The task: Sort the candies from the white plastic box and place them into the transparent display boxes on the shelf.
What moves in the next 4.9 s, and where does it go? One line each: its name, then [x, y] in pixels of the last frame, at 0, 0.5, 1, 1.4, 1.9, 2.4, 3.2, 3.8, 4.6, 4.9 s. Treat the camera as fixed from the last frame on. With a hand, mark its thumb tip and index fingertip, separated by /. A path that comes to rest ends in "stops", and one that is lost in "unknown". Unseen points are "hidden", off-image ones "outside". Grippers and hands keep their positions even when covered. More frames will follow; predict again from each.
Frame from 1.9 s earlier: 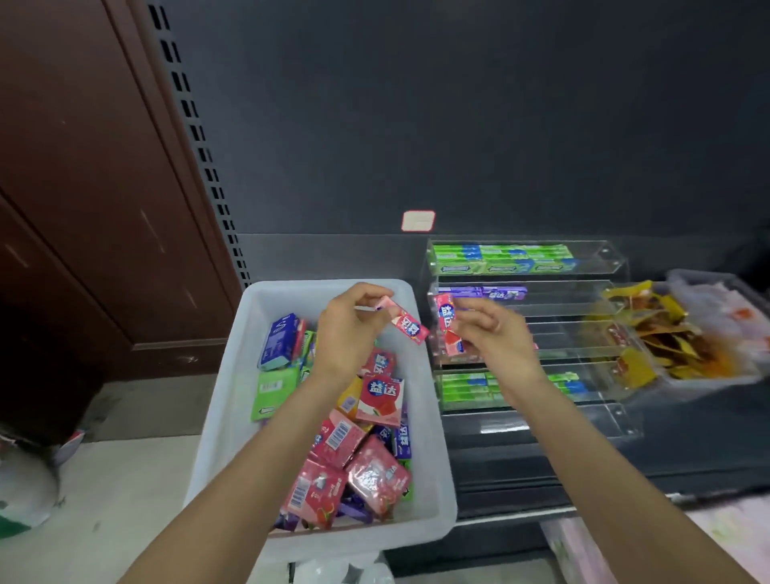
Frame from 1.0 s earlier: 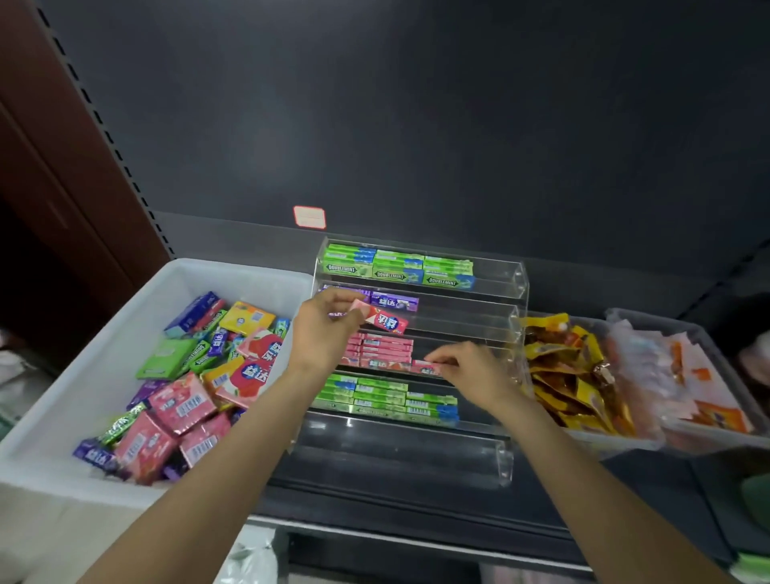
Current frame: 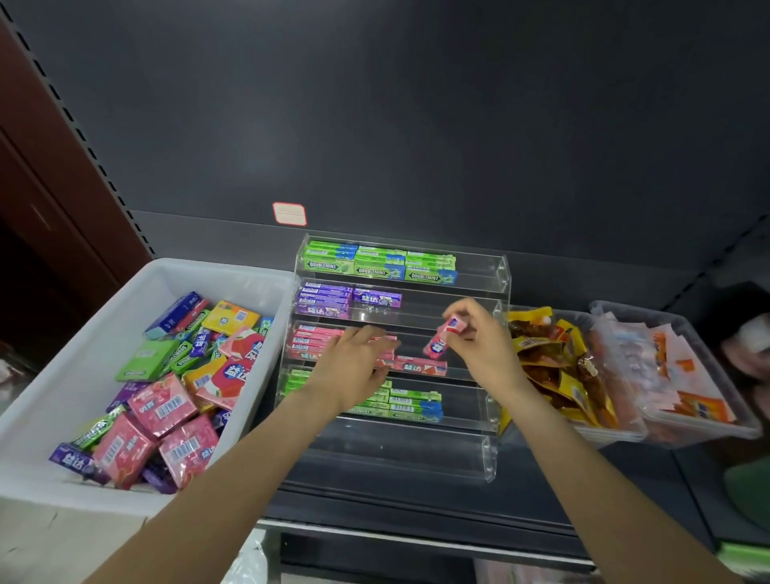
pink gum stick pack: [444, 337] [423, 357] [417, 356] stops
purple gum stick pack: [202, 343] [202, 343] [202, 343] [202, 343] [202, 343] [202, 343] [202, 343] [205, 357] [184, 332] [113, 340]
left hand: [385, 365]/[398, 335] [383, 377]/[400, 344] [348, 345]/[352, 324] [171, 345]/[170, 326] [163, 360]/[152, 312] [169, 366]/[159, 311] [167, 366]/[160, 312] [168, 366]/[161, 312] [159, 348]/[162, 312] [98, 347]/[108, 342]
right hand: [442, 334]/[440, 317] [437, 356]/[423, 345] [396, 346]/[390, 331] [243, 329]/[237, 317] [186, 351]/[199, 311] [193, 346]/[197, 313] [190, 366]/[198, 330] [193, 363]/[210, 336] [183, 327]/[195, 323] [119, 346]/[121, 337]

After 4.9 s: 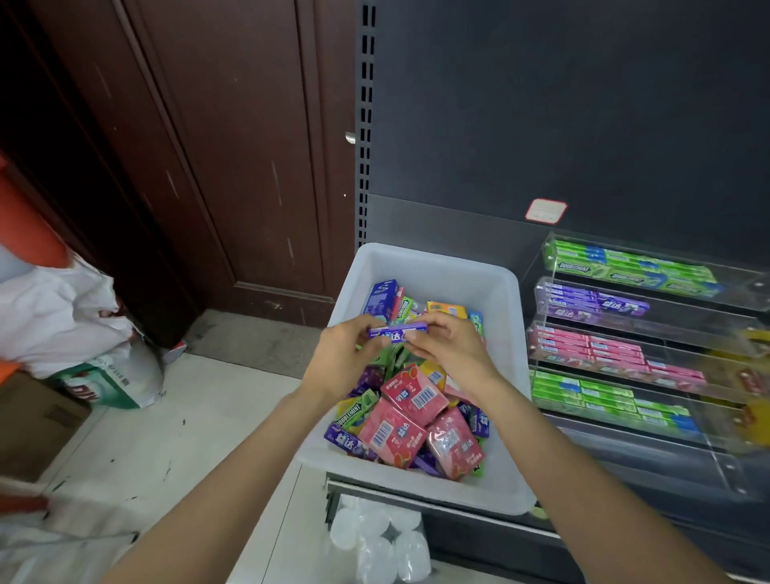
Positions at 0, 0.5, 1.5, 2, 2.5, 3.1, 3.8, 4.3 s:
purple gum stick pack: [398, 329] [311, 388] [481, 304] [637, 272] [614, 270] [603, 277] [624, 312] [611, 314]
purple gum stick pack: [346, 441] [346, 441] [533, 346] [678, 308] [621, 306] stops
left hand: [387, 334]/[387, 329] [301, 395]/[299, 393] [469, 309]/[474, 309] [628, 274]/[628, 269] [611, 267]/[607, 263] [616, 272]/[606, 265] [596, 322]/[598, 284] [603, 314]/[600, 287]
right hand: [406, 335]/[407, 327] [340, 436]/[335, 404] [534, 355]/[534, 332] [696, 314]/[677, 298] [631, 307]/[619, 292] [642, 297]/[626, 280] [654, 313]/[650, 299] [644, 309]/[640, 311]

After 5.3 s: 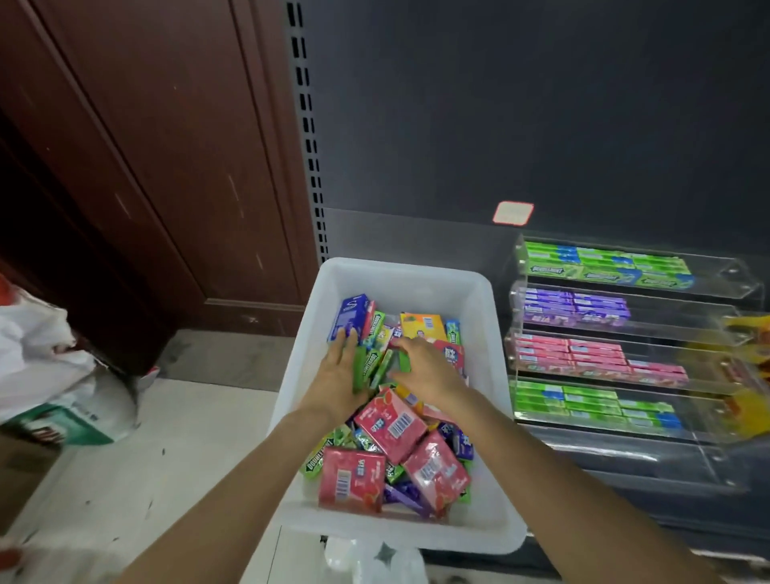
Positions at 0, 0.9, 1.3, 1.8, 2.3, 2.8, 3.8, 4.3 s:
green gum stick pack: [377, 352] [379, 343] [352, 318] [339, 318] [332, 324] [416, 302] [640, 389] [619, 404]
green gum stick pack: [383, 367] [374, 364] [371, 362] [369, 364] [369, 367] [460, 329] [682, 397] [649, 395]
left hand: [376, 387]/[350, 326] [372, 352]/[372, 341] [344, 324]/[343, 320] [332, 325]/[332, 323] [326, 330]/[326, 330] [410, 312]/[409, 313] [635, 400]/[619, 388] [611, 408]/[596, 392]
right hand: [388, 372]/[392, 341] [390, 342]/[390, 331] [368, 371]/[368, 344] [360, 379]/[366, 356] [370, 376]/[373, 360] [468, 315]/[460, 303] [695, 414]/[682, 389] [675, 407]/[663, 381]

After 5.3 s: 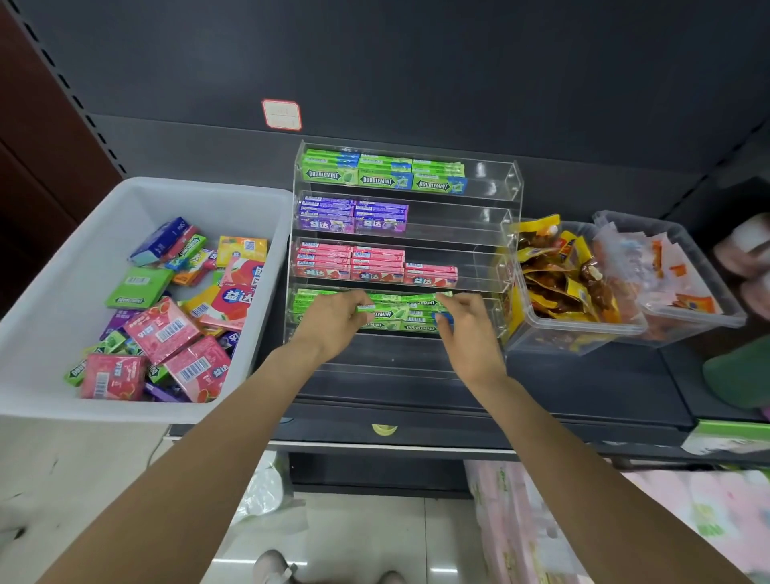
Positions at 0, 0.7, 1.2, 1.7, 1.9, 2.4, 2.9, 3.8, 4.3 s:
green gum stick pack: [383, 312] [379, 312] [380, 311] [381, 312] [380, 311] [364, 347] [339, 358] [325, 363] [320, 362]
left hand: [371, 310]/[368, 300] [370, 313]/[367, 302] [370, 315]/[368, 303] [370, 315]/[369, 303] [370, 314]/[368, 303] [343, 356]/[344, 334] [314, 391]/[275, 335] [319, 378]/[302, 338] [217, 300]/[229, 291]
right hand: [441, 311]/[443, 285] [455, 300]/[456, 300] [455, 302]/[455, 301] [436, 317]/[447, 296] [433, 323]/[446, 297] [385, 357]/[378, 342] [361, 359]/[353, 352] [347, 369]/[345, 348] [274, 319]/[265, 303]

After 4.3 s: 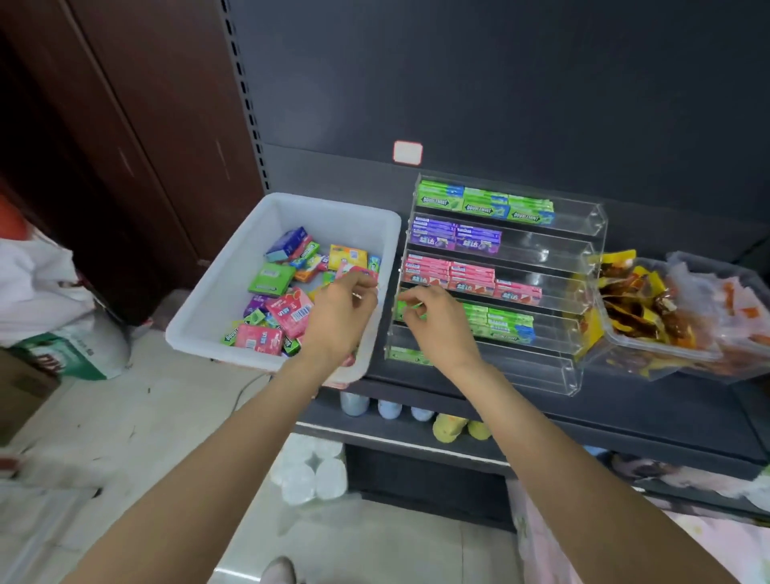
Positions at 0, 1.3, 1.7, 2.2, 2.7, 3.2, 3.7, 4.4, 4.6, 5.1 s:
pink square gum box: [291, 311] [295, 307] [290, 268] [399, 241] [527, 242] [534, 242] [530, 245] [568, 268] [567, 274] [564, 282]
pink square gum box: hidden [315, 339] [328, 305] [458, 257] [582, 259] [565, 271] [559, 276] [566, 274] [567, 273] [572, 272]
left hand: [369, 286]/[375, 281] [287, 318]/[301, 290] [279, 261]/[276, 266] [396, 228]/[392, 238] [530, 227]/[531, 212] [545, 225]/[541, 212] [540, 227]/[536, 214] [578, 252]/[581, 240] [574, 258]/[580, 245] [566, 258]/[571, 247]
right hand: [406, 306]/[397, 295] [295, 352]/[316, 310] [334, 297]/[328, 284] [473, 242]/[477, 225] [597, 244]/[589, 227] [575, 259]/[562, 238] [575, 269]/[569, 245] [597, 273]/[600, 244] [597, 263]/[595, 247] [595, 271]/[596, 252]

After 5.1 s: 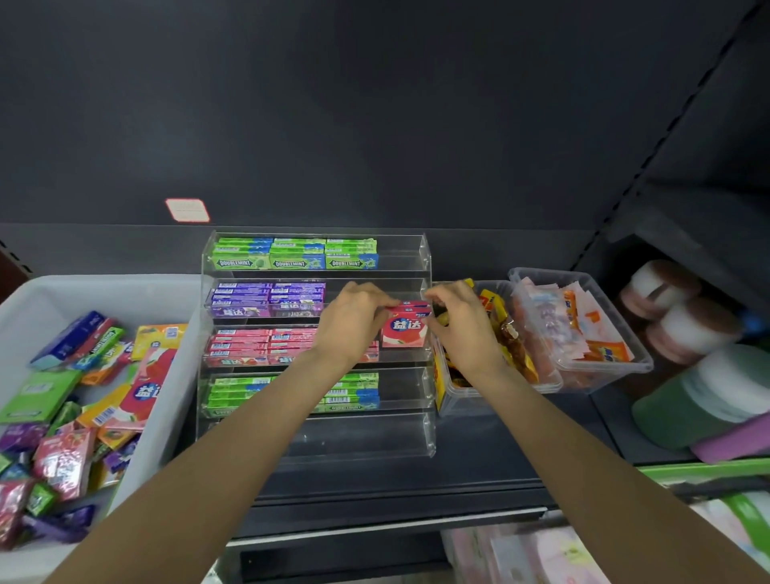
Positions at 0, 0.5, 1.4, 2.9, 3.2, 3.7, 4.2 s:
pink square gum box: [138, 400] [138, 400] hidden [160, 333] [167, 315] [360, 320] [404, 326]
pink square gum box: [156, 365] [156, 365] [156, 365] [142, 356] [92, 314] [266, 311] [344, 308]
left hand: [389, 309]/[396, 293] [317, 310]/[319, 296] [63, 430]/[53, 371] [139, 355]/[145, 335] [103, 313]/[98, 297] [263, 309]/[273, 272] [336, 303]/[328, 290]
right hand: [425, 316]/[423, 293] [336, 319]/[330, 293] [80, 418]/[118, 372] [172, 317]/[178, 312] [184, 303]/[181, 292] [373, 305]/[367, 290] [410, 307]/[400, 290]

